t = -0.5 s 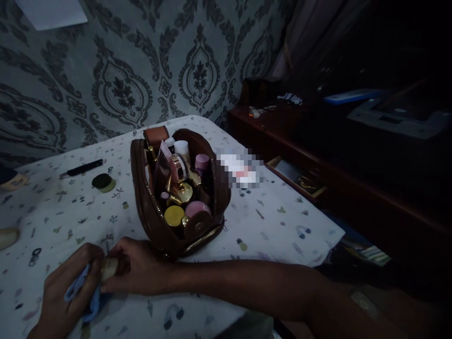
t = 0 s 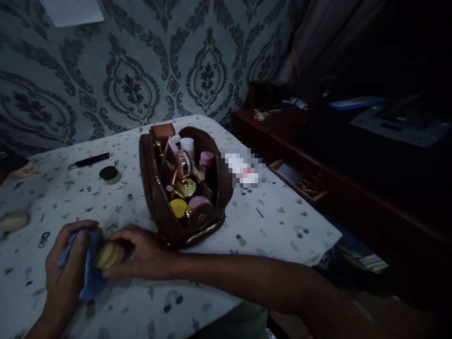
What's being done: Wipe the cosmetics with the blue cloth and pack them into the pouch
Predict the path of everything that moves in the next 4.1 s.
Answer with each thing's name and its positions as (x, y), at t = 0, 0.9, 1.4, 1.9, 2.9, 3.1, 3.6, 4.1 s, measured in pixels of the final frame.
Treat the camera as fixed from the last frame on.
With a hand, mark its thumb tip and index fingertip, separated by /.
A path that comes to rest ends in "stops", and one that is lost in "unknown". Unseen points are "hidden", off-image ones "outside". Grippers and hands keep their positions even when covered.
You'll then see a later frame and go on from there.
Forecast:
blue cloth: (86, 264) (80, 294) (74, 303) outside (169, 271) (167, 275) (105, 250) (104, 198)
small pale yellow jar: (109, 255) (105, 258) (92, 275) (77, 319) (187, 185) (184, 186) stops
left hand: (88, 229)/(92, 227) (87, 237)/(101, 241) (102, 239)/(105, 245) (117, 248)/(122, 239) (146, 271)/(186, 226) (146, 270)/(189, 224) (120, 222)/(127, 213) (114, 176)/(110, 165)
right hand: (90, 290)/(102, 249) (90, 278)/(97, 251) (84, 297)/(81, 271) outside/(55, 306) (193, 187)/(181, 187) (193, 187)/(176, 174) (190, 186)/(191, 194) (126, 315)/(142, 311)

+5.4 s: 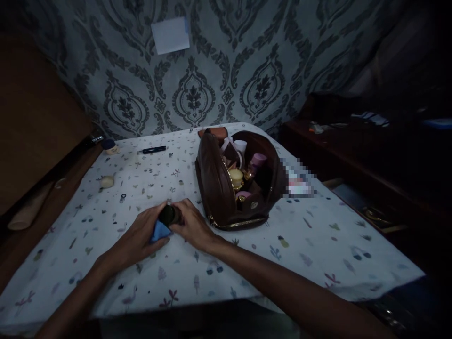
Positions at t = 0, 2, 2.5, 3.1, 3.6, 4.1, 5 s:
blue cloth: (160, 231) (156, 221) (163, 219) (155, 220) (153, 225) (151, 211) (154, 228)
green jar with black lid: (168, 216) (170, 217) (175, 212) (170, 218) (167, 224) (170, 216) (168, 229)
left hand: (165, 237)/(167, 204) (161, 197)/(168, 208) (173, 213)/(173, 205) (164, 213)/(166, 217) (159, 207)/(169, 220) (147, 199)/(157, 198) (163, 202)/(162, 221)
right hand: (171, 226)/(167, 211) (162, 231)/(171, 212) (167, 221)/(176, 218) (172, 211)/(170, 220) (168, 223)/(165, 206) (168, 222)/(168, 208) (162, 243)/(164, 223)

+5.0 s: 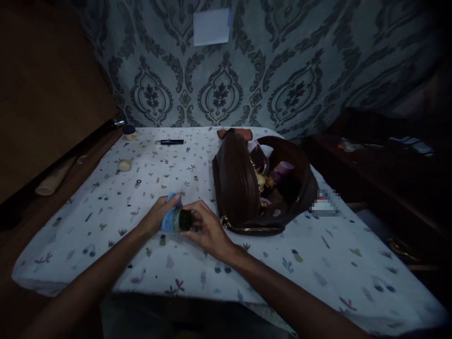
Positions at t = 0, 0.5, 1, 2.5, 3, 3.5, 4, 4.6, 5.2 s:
blue cloth: (169, 217) (170, 217) (169, 218) (242, 202) (238, 203) (173, 159) (166, 149) (158, 161) (163, 190)
green jar with black lid: (182, 220) (181, 215) (182, 222) (256, 191) (257, 192) stops
black tube with silver cap: (170, 142) (170, 142) (170, 142) (170, 142) (170, 142) (170, 142) (171, 147) (165, 162) (172, 175)
left hand: (182, 193)/(176, 211) (174, 190)/(175, 211) (179, 207)/(181, 209) (240, 201)/(260, 186) (237, 204)/(259, 184) (175, 150)/(175, 149) (169, 142)/(171, 140) (162, 155)/(164, 154) (177, 180)/(171, 182)
right hand: (177, 232)/(180, 213) (174, 228)/(184, 205) (178, 235)/(183, 212) (262, 198)/(260, 188) (259, 193)/(254, 190) (272, 184)/(260, 174) (189, 227)/(187, 229) (188, 215)/(181, 215) (188, 210)/(186, 193)

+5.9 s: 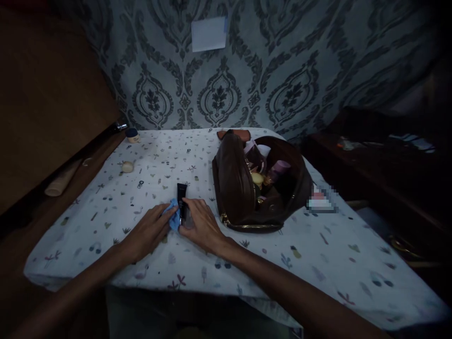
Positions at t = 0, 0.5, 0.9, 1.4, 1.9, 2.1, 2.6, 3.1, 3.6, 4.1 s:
blue cloth: (174, 216) (171, 204) (164, 199) (160, 198) (176, 209) (158, 206) (177, 212) (159, 212) (175, 222) (184, 217)
black tube with silver cap: (182, 204) (176, 204) (176, 207) (174, 209) (168, 208) (172, 211) (168, 212) (172, 211) (190, 206) (193, 206)
left hand: (168, 224)/(180, 207) (165, 209)/(176, 201) (163, 205)/(172, 196) (157, 203)/(165, 196) (170, 216)/(181, 207) (157, 211)/(164, 203) (171, 219)/(181, 208) (157, 218)/(167, 205) (178, 218)/(172, 223) (193, 210)/(193, 205)
right hand: (179, 225)/(179, 200) (185, 223)/(180, 201) (187, 219)/(185, 220) (186, 219)/(183, 220) (189, 219)/(180, 216) (188, 219)/(182, 224) (185, 219)/(181, 217) (184, 214)/(184, 209) (188, 207)/(188, 198) (193, 203)/(189, 192)

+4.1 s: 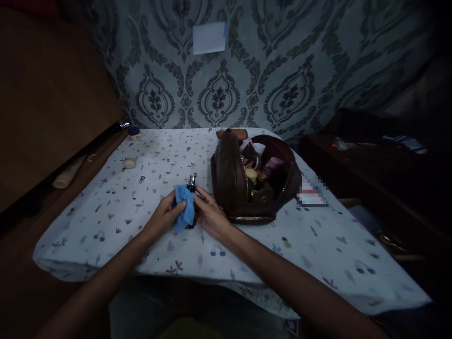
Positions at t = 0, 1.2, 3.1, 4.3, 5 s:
blue cloth: (184, 207) (176, 191) (175, 181) (175, 190) (169, 187)
black tube with silver cap: (191, 198) (194, 210) (186, 203) (189, 204) (187, 199)
left hand: (191, 200)/(192, 197) (181, 179)/(181, 179) (168, 166)/(171, 172) (180, 178)/(175, 187) (176, 173)/(170, 184)
right hand: (191, 194)/(189, 186) (186, 198)/(186, 206) (186, 198)/(187, 202) (184, 205)/(187, 204) (188, 199)/(190, 201)

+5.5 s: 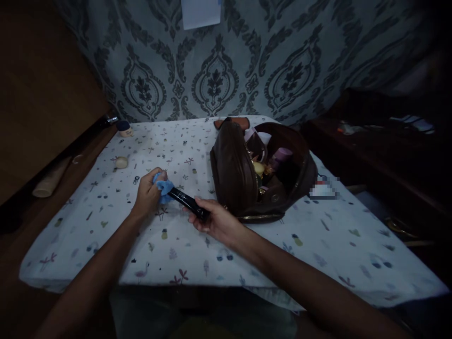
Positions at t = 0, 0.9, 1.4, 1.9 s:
black tube with silver cap: (186, 202) (183, 201) (176, 198) (176, 198)
left hand: (168, 172)/(164, 185) (172, 171)/(172, 180) (164, 167)/(165, 183) (168, 169)/(180, 180)
right hand: (191, 195)/(188, 209) (188, 199)/(182, 211) (178, 215)/(183, 208) (181, 210)/(177, 210)

